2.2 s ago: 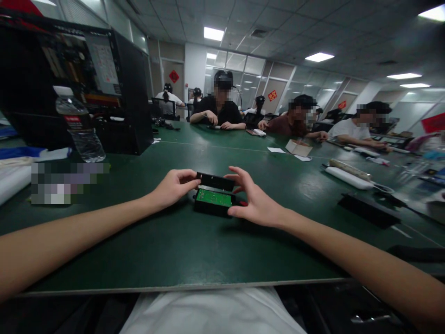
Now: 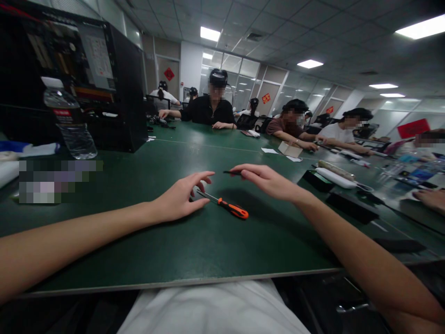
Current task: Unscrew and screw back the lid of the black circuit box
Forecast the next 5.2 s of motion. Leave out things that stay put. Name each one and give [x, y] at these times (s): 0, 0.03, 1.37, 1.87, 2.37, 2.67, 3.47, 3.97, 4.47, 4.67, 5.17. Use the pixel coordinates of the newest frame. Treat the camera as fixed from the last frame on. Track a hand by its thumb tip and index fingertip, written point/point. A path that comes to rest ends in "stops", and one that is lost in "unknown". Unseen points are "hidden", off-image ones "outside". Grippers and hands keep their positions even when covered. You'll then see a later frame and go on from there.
black box lid: [234, 172] [241, 166] [314, 173] [314, 173] [318, 178] stops
black circuit box: [350, 209] [350, 209] [350, 209] [350, 209] [322, 206] [296, 203] [206, 194] [207, 201] stops
black box lid: [353, 203] [353, 203] hidden hidden hidden [300, 190] [209, 189] [209, 191] [211, 193] stops
orange and black screwdriver: [227, 205] [227, 205] [227, 205] [227, 205] [227, 205] [227, 205] [225, 211] [249, 188] [245, 178] [246, 172] [223, 207]
left hand: [208, 201]/[217, 179] [208, 203]/[217, 178] [206, 210]/[220, 207] [206, 210]/[220, 206] [206, 209]/[220, 206] [207, 209]/[220, 205] [205, 187]/[208, 182] [208, 197]/[215, 189] stops
right hand: [243, 171]/[233, 171] [248, 167]/[238, 166] [309, 175]/[310, 171] [306, 173]/[309, 170] unknown

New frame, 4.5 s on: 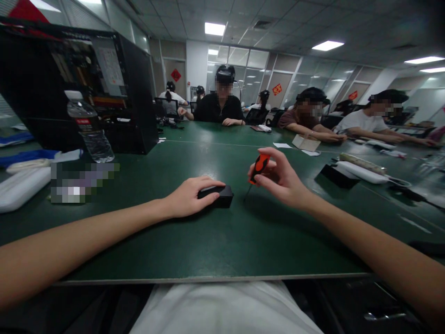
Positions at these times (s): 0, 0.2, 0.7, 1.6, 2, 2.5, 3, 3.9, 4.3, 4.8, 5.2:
orange and black screwdriver: [255, 174] [256, 168] [233, 205] [244, 200] [238, 199] [249, 190] [254, 168] [257, 170] [257, 170] [238, 154] [236, 155]
right hand: [257, 177]/[256, 152] [253, 179]/[256, 147] [237, 207]/[236, 210] [247, 192]/[247, 185] [244, 195]/[233, 179] [255, 188]/[251, 184] [265, 161]/[262, 150] [267, 169]/[266, 152] [267, 171]/[265, 152] [233, 145]/[232, 144] [232, 149]/[224, 151]

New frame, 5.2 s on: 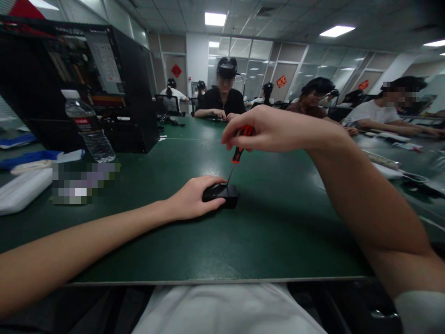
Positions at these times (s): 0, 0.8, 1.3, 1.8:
orange and black screwdriver: [238, 154] [238, 156] [234, 162] [232, 164]
right hand: [233, 147]/[225, 150] [236, 157]/[220, 153] [229, 160]/[229, 159] [228, 162]/[230, 162]

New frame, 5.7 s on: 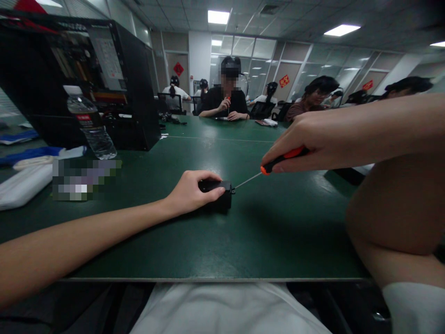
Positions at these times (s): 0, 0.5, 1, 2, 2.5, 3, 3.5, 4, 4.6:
black circuit box: [219, 199] [219, 198] [218, 203] [217, 204] [218, 202] [218, 205] [218, 201] [217, 202] [228, 213]
black box lid: [218, 186] [218, 185] [218, 188] [217, 192] [218, 191] [220, 195] [219, 192] [217, 193] [228, 202]
left hand: [223, 190]/[221, 184] [223, 188]/[221, 183] [225, 193]/[224, 185] [212, 201]/[212, 188] [213, 199]/[213, 187] [214, 202]/[214, 187] [214, 202]/[212, 187] [214, 202]/[212, 187] [225, 211]/[223, 194]

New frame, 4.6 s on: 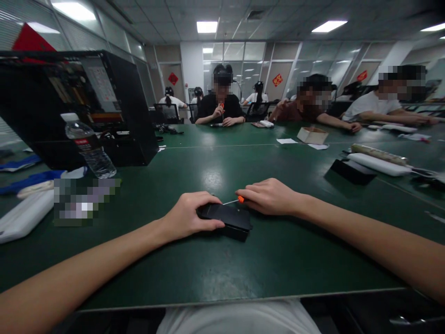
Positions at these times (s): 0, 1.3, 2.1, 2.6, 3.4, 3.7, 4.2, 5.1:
black circuit box: [229, 228] [228, 219] [225, 215] stops
black box lid: [228, 216] [226, 207] [225, 197] stops
orange and black screwdriver: [244, 199] [240, 186] [244, 189] [243, 188] [245, 188] [246, 188] [250, 191] [251, 191]
left hand: [225, 226]/[222, 208] [223, 210]/[219, 203] [213, 192]/[207, 207] [211, 190]/[203, 207] stops
right hand: [246, 202]/[239, 196] [249, 210]/[239, 193] [240, 201]/[240, 203] [239, 200]/[240, 205] [241, 197]/[241, 201] [242, 197]/[241, 201] [243, 198]/[245, 203] [244, 199]/[248, 206]

